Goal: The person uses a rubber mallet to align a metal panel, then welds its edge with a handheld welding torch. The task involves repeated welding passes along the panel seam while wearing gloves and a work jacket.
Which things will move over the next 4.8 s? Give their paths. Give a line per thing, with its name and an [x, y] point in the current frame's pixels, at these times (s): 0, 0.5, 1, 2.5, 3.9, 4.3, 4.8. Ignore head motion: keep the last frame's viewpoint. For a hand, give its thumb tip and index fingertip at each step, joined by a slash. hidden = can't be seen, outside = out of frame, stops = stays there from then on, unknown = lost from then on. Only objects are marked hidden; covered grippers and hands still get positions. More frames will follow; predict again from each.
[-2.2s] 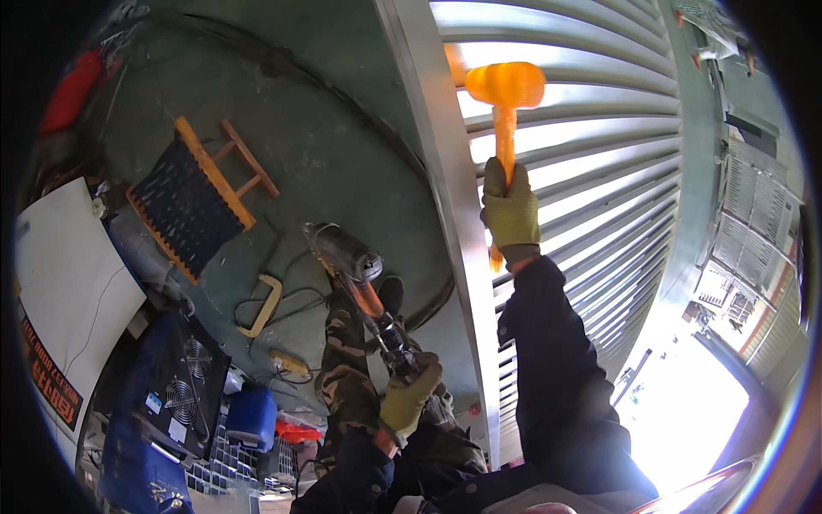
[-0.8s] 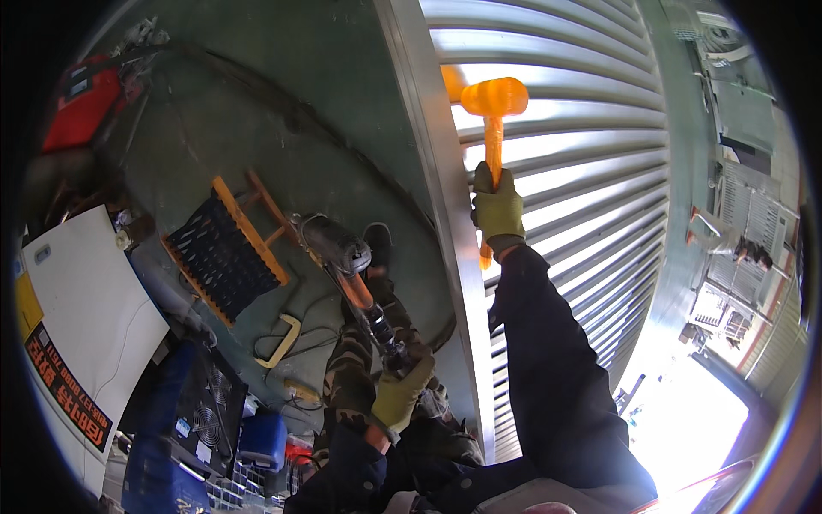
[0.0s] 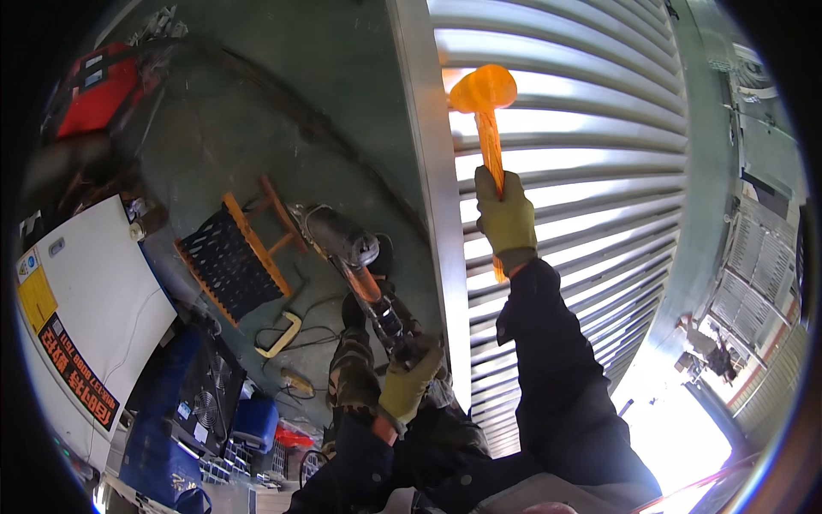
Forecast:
orange rubber mallet: [488, 131] [480, 96] [496, 58] outside outside outside outside
handheld welding torch: [362, 281] [377, 261] [363, 237] [332, 178] [334, 169] [337, 165] [338, 162]
left hand: [439, 354]/[435, 343] [451, 338]/[448, 330] [441, 318]/[436, 308] [387, 258]/[388, 254] [387, 242]/[389, 238] [387, 234]/[388, 230] [384, 234]/[385, 230]
right hand: [481, 172]/[491, 186] [472, 132]/[486, 150] [476, 90]/[493, 105] [451, 14]/[462, 45] outside outside outside

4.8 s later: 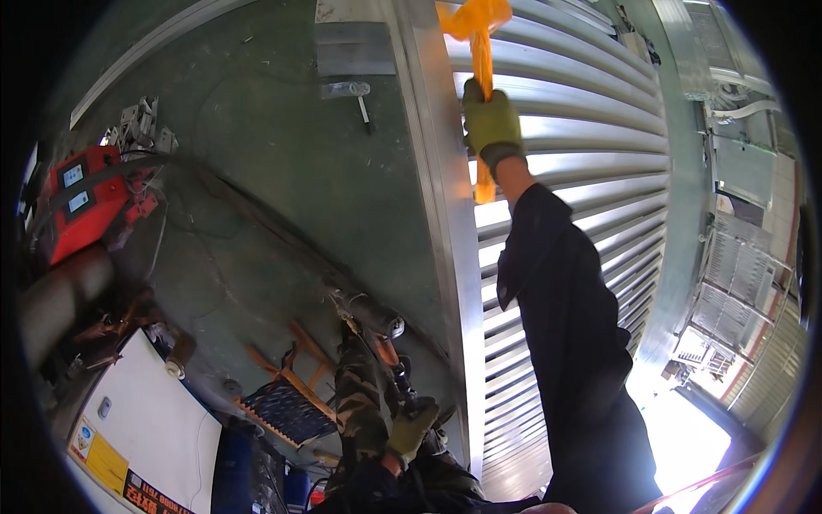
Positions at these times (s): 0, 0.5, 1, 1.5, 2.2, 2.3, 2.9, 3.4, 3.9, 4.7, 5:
orange rubber mallet: [483, 64] [489, 60] [495, 31] [485, 173] [436, 457] [431, 465] [358, 489] [330, 462] [352, 506] hidden hidden
handheld welding torch: [385, 348] [380, 347] [377, 345] [367, 346] [422, 420] [462, 445] [600, 480] outside outside outside outside
left hand: [435, 410]/[433, 403] [432, 408]/[430, 403] [429, 406]/[426, 400] [423, 410]/[418, 401] [461, 447]/[459, 442] [496, 451]/[493, 445] [552, 488]/[550, 482] outside outside outside outside
right hand: [470, 76]/[477, 102] [481, 74]/[483, 101] [483, 36]/[488, 60] [475, 214]/[469, 238] [424, 481]/[424, 474] [417, 484]/[415, 479] [360, 488]/[352, 481] [320, 466]/[316, 461] [371, 506]/[363, 499] outside outside

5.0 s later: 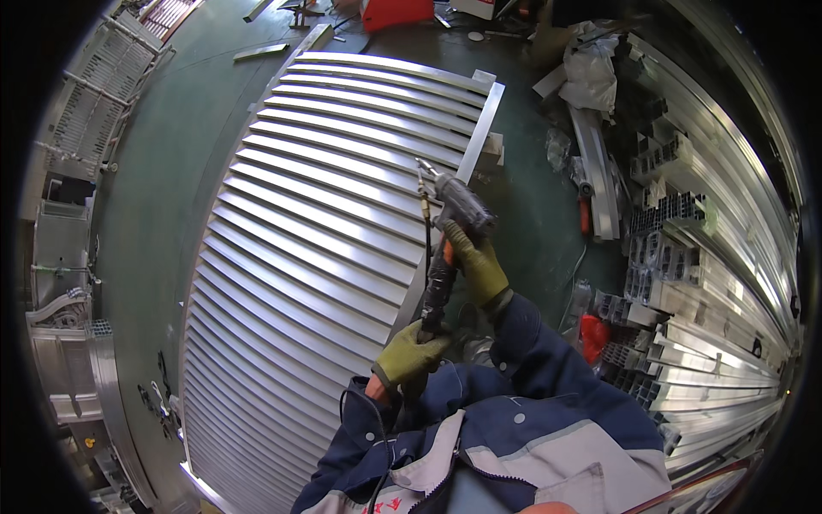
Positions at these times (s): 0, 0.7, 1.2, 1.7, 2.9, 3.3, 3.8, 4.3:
handheld welding torch: [448, 249] [515, 156] [475, 145] [462, 131] [458, 128] [448, 136] stops
left hand: [448, 339]/[450, 333] [475, 256]/[461, 238] [460, 211]/[452, 219] [445, 178]/[450, 191] [440, 170]/[453, 185] [434, 162]/[451, 183] [439, 167]/[451, 182] [452, 175]/[467, 188]
right hand: [447, 229]/[445, 216] [517, 128]/[509, 133] [466, 123]/[470, 129] [452, 119]/[473, 119] [450, 120]/[471, 118] [515, 167]/[516, 168] [517, 187]/[515, 190] [482, 121]/[486, 123]

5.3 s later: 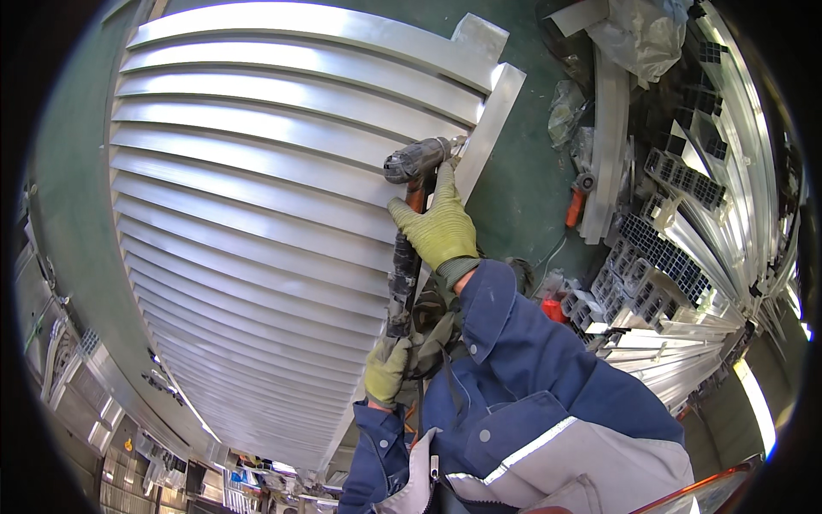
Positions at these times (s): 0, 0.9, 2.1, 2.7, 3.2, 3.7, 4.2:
handheld welding torch: [416, 199] [418, 200] [421, 199] [422, 204] [420, 211] [417, 218] [406, 241]
left hand: [406, 341]/[415, 338] [399, 339]/[411, 339] [400, 339]/[412, 340] [400, 342]/[412, 344] [398, 348]/[411, 350] [397, 354]/[409, 356] [392, 369]/[404, 368]
right hand: [393, 205]/[450, 163] [397, 203]/[451, 163] [400, 201]/[454, 162] [400, 205]/[454, 163] [398, 213]/[453, 171] [396, 221]/[448, 179] [383, 242]/[435, 192]

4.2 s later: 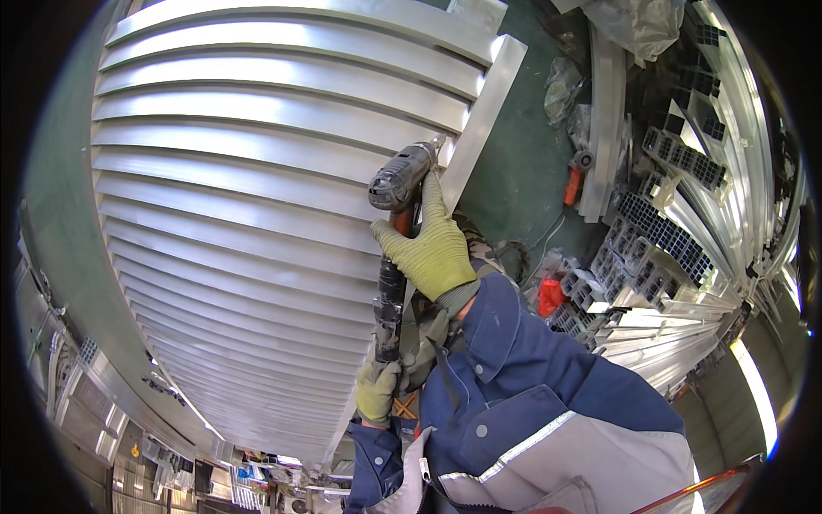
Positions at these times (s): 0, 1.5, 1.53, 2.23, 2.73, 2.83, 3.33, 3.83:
handheld welding torch: [402, 224] [410, 216] [410, 216] [407, 227] [404, 234] [404, 236] [392, 259] [397, 257]
left hand: [393, 361]/[406, 359] [396, 360]/[409, 358] [396, 360]/[409, 358] [394, 366]/[408, 364] [392, 372]/[407, 371] [393, 374]/[406, 371] [388, 385]/[401, 381] [390, 381]/[403, 378]
right hand: [378, 226]/[432, 171] [387, 223]/[440, 172] [386, 224]/[440, 173] [384, 234]/[435, 181] [383, 242]/[433, 191] [382, 245]/[432, 192] [369, 268]/[418, 212] [375, 267]/[421, 215]

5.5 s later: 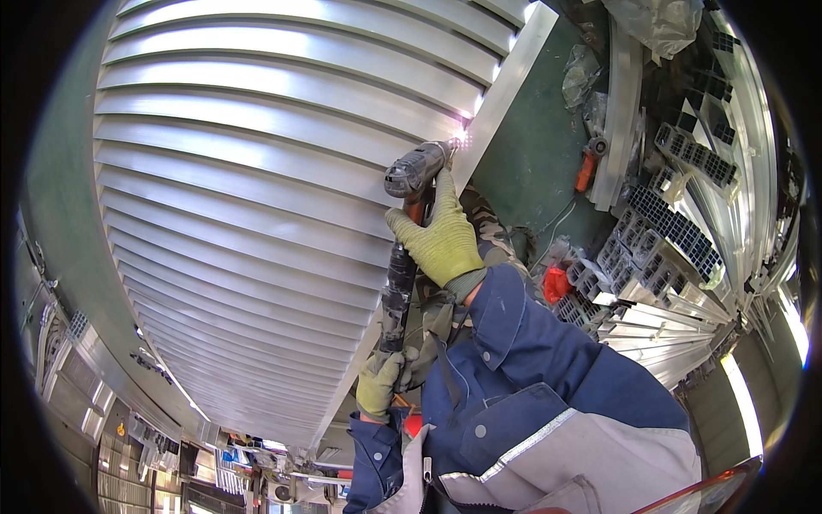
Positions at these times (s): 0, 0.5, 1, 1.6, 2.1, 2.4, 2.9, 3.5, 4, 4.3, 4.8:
handheld welding torch: [412, 211] [411, 219] [405, 233] [394, 232] [400, 226] [400, 227] [400, 230] [396, 237] [393, 246] [390, 259] [386, 261]
left hand: [396, 355]/[411, 354] [395, 360]/[407, 359] [391, 368]/[405, 365] [385, 362]/[402, 359] [386, 358]/[403, 357] [387, 359]/[404, 357] [385, 360]/[402, 360] [384, 367]/[399, 365] [382, 371]/[396, 370] stops
right hand: [392, 216]/[444, 170] [389, 226]/[443, 177] [382, 240]/[431, 188] [373, 243]/[426, 189] [378, 237]/[429, 186] [379, 237]/[429, 187] [378, 240]/[431, 190] [374, 248]/[428, 198] [371, 257]/[423, 207] [366, 274]/[419, 220] [364, 275]/[412, 226]

